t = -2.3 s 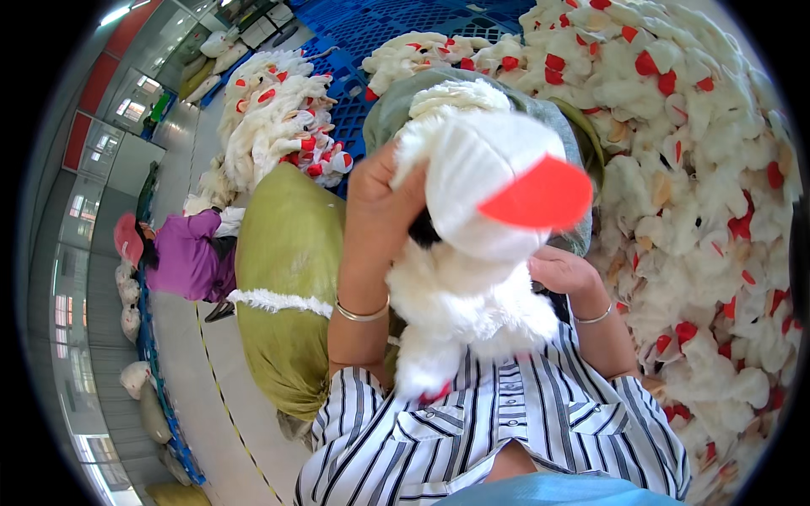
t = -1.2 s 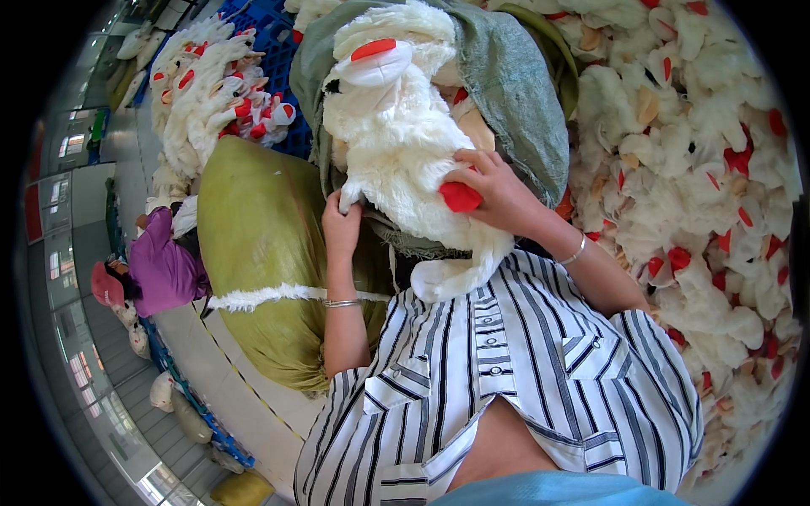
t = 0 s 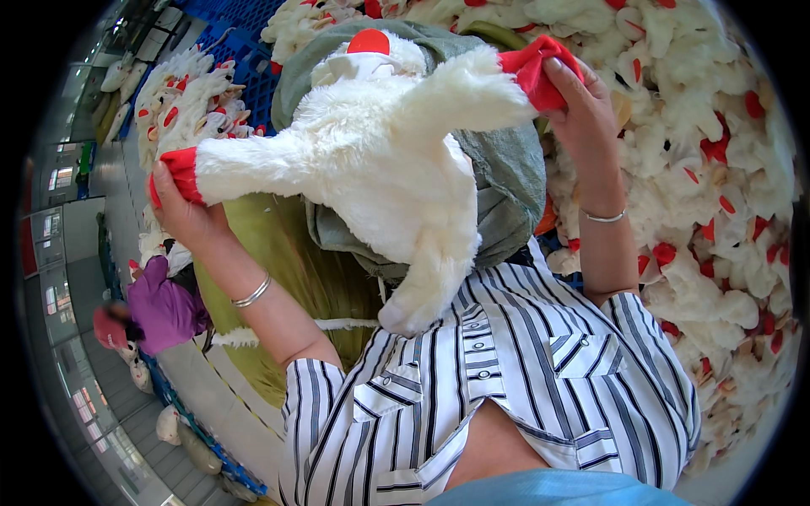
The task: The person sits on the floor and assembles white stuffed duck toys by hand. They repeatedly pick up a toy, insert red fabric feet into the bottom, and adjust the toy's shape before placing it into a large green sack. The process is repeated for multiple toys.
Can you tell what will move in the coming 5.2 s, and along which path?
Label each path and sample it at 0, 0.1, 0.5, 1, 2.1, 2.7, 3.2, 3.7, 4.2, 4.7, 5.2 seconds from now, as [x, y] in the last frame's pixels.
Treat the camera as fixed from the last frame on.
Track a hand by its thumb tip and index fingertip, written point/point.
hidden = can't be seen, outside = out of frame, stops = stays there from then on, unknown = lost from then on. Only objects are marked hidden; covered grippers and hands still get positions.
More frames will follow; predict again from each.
white plush toy skin with red paws: [392, 171] [391, 165] [422, 180] [427, 192] hidden hidden hidden hidden hidden hidden hidden
white plush toy skin with red paws: hidden hidden hidden hidden [379, 117] [391, 157] [420, 210] [337, 164] [439, 196] [455, 220] [452, 205]
left hand: [160, 168]/[172, 157] [218, 136]/[214, 135] [446, 132]/[452, 121] [467, 131]/[466, 108] [368, 138]/[375, 131] [392, 196]/[402, 198] [357, 240]/[362, 230] [254, 195]/[263, 173] [391, 228]/[402, 217] [451, 181]/[447, 146] [347, 164]/[328, 118]
right hand: [551, 62]/[534, 57] [537, 60]/[523, 57] [505, 80]/[493, 79] [478, 117]/[469, 106] [550, 56]/[528, 27] [452, 188]/[443, 162] [462, 337]/[433, 310] [449, 160]/[450, 145] [479, 143]/[470, 125] [458, 170]/[461, 158] [568, 115]/[533, 104]

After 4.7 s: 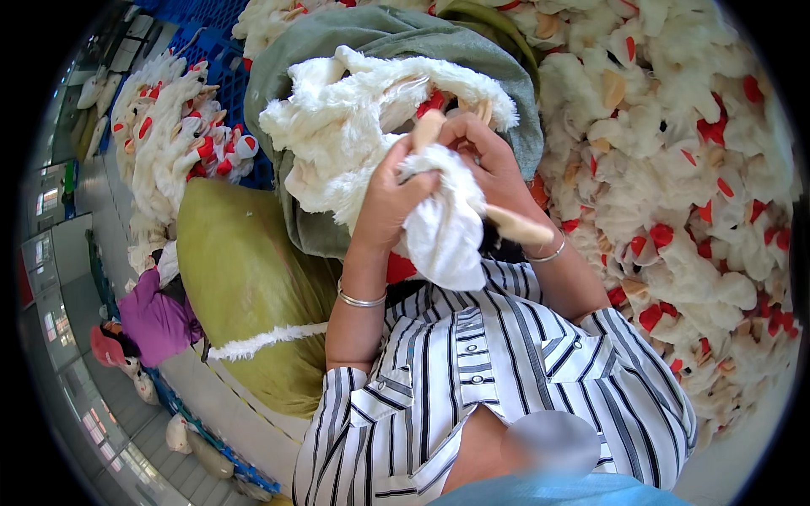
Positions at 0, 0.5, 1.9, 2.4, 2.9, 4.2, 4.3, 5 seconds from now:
white plush toy skin with red paws: [443, 215] [438, 204] [407, 195] [404, 185] [423, 185] [382, 155] [379, 155] [386, 139]
left hand: [436, 173]/[431, 135] [318, 168]/[296, 117] [370, 147]/[378, 141] [359, 136]/[373, 131] [398, 140]/[404, 140] [233, 242]/[230, 229] [204, 256]/[206, 239] [316, 159]/[316, 146]
right hand: [443, 160]/[446, 148] [564, 98]/[523, 86] [420, 168]/[422, 162] [420, 188]/[422, 156] [429, 173]/[430, 202] [529, 134]/[509, 111] [549, 133]/[528, 115] [414, 124]/[408, 119]

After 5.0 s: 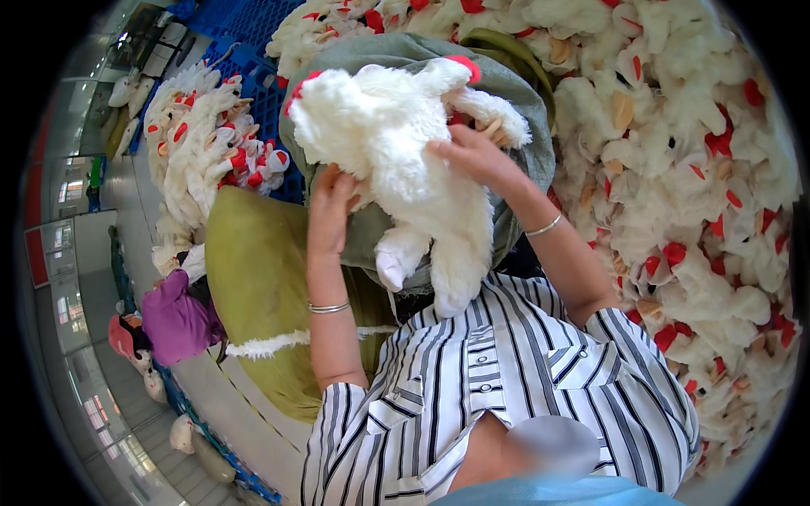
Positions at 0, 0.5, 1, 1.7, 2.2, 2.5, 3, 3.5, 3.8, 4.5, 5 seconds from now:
white plush toy skin with red paws: [408, 158] [424, 181] hidden hidden hidden hidden hidden hidden hidden hidden hidden
white plush toy skin with red paws: [487, 111] [487, 111] [487, 111] [557, 149] [455, 177] [467, 223] [464, 243] [415, 326] [444, 251] [455, 253] [438, 259]
left hand: [343, 172]/[343, 161] [366, 169]/[376, 180] [383, 158]/[393, 170] [433, 204]/[421, 164] [459, 259]/[420, 160] [402, 250]/[381, 145] [391, 268]/[379, 231] [223, 336]/[229, 330] [321, 251]/[331, 264] [424, 226]/[420, 202] [397, 191]/[413, 186]
right hand: [433, 144]/[428, 140] [428, 232]/[414, 206] [742, 97]/[741, 68] [659, 121]/[616, 83] [519, 90]/[488, 90] [504, 101]/[466, 112] [528, 90]/[465, 99] [648, 77]/[614, 61] [536, 101]/[516, 106] [453, 154]/[445, 158] [425, 204]/[424, 177]

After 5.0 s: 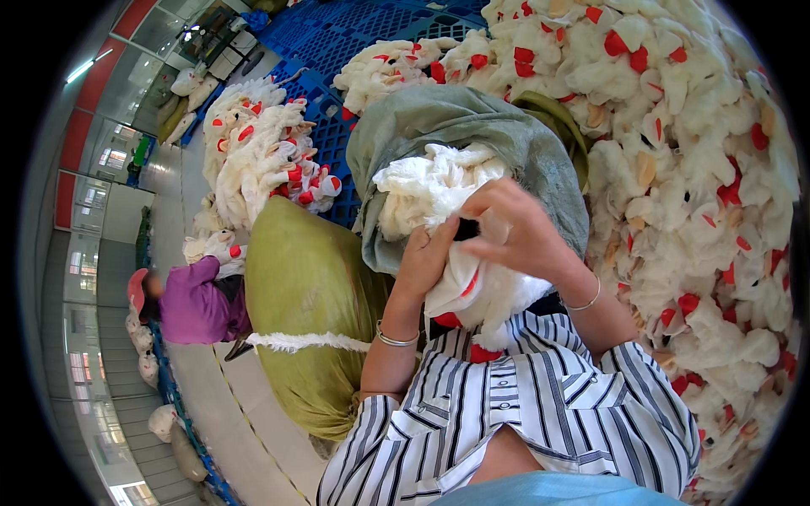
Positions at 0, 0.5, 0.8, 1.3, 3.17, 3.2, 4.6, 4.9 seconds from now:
white plush toy skin with red paws: [481, 278] [478, 277] [479, 269] [476, 252] [477, 243] [477, 243] [467, 212] [473, 215]
left hand: [452, 217]/[465, 217] [450, 245]/[463, 249] [449, 243]/[459, 231] [439, 213]/[452, 203] [476, 233]/[480, 212] [478, 237]/[481, 215] [439, 190]/[441, 192] [458, 200]/[460, 196]
right hand: [477, 228]/[479, 205] [483, 220]/[485, 215] [486, 211]/[492, 204] [447, 261]/[477, 250] [492, 219]/[475, 204] [493, 219]/[476, 203] [515, 201]/[504, 184] [510, 200]/[507, 190]

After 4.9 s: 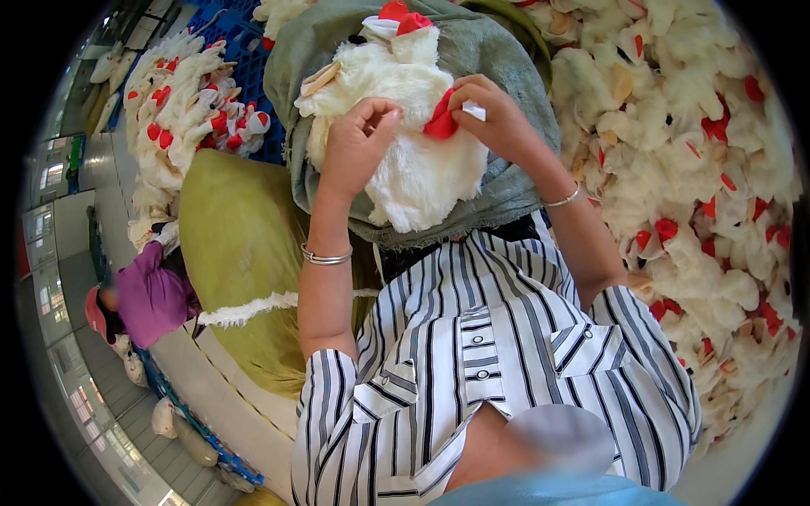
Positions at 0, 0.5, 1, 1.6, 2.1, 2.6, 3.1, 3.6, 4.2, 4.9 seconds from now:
white plush toy skin with red paws: [415, 133] [413, 135] [415, 138] [419, 131] [417, 136] [420, 138] [420, 138] [432, 135] [445, 130] [430, 141]
left hand: [394, 118]/[397, 113] [388, 97]/[387, 86] [395, 112]/[396, 109] [372, 105]/[367, 103] [374, 104]/[379, 100] [388, 105]/[388, 104] [411, 114]/[408, 100] [443, 124]/[437, 124] [377, 119]/[372, 112] [394, 84]/[385, 84]
right hand: [461, 112]/[457, 99] [488, 62]/[485, 57] [433, 107]/[427, 91] [440, 81]/[436, 73] [437, 91]/[441, 82] [434, 82]/[428, 86] [440, 104]/[439, 102] [494, 125]/[481, 100] [619, 60]/[607, 42] [449, 87]/[446, 55]

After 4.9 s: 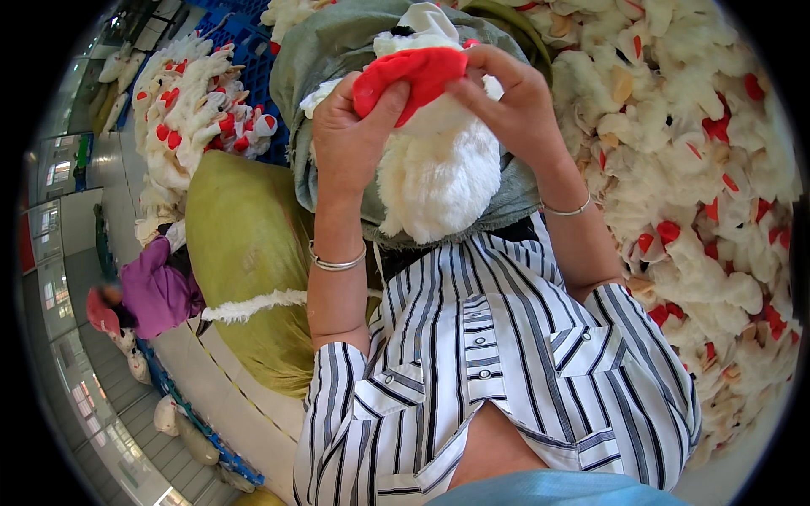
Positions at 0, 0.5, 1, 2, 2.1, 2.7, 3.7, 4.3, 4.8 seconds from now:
white plush toy skin with red paws: [433, 139] [427, 143] [416, 136] [450, 152] [449, 153] [439, 155] [418, 112] [409, 123] [415, 139]
left hand: [399, 86]/[391, 85] [306, 160]/[314, 149] [261, 189]/[267, 184] [451, 112]/[454, 92] [450, 110]/[450, 88] [407, 117]/[398, 115] [213, 29]/[189, 37] [427, 207]/[425, 215] [325, 200]/[335, 203]
right hand: [451, 89]/[449, 59] [495, 42]/[484, 28] [467, 84]/[462, 63] [498, 89]/[486, 77] [491, 99]/[478, 87] [494, 92]/[482, 77] outside [478, 192]/[494, 193] [536, 135]/[534, 146]

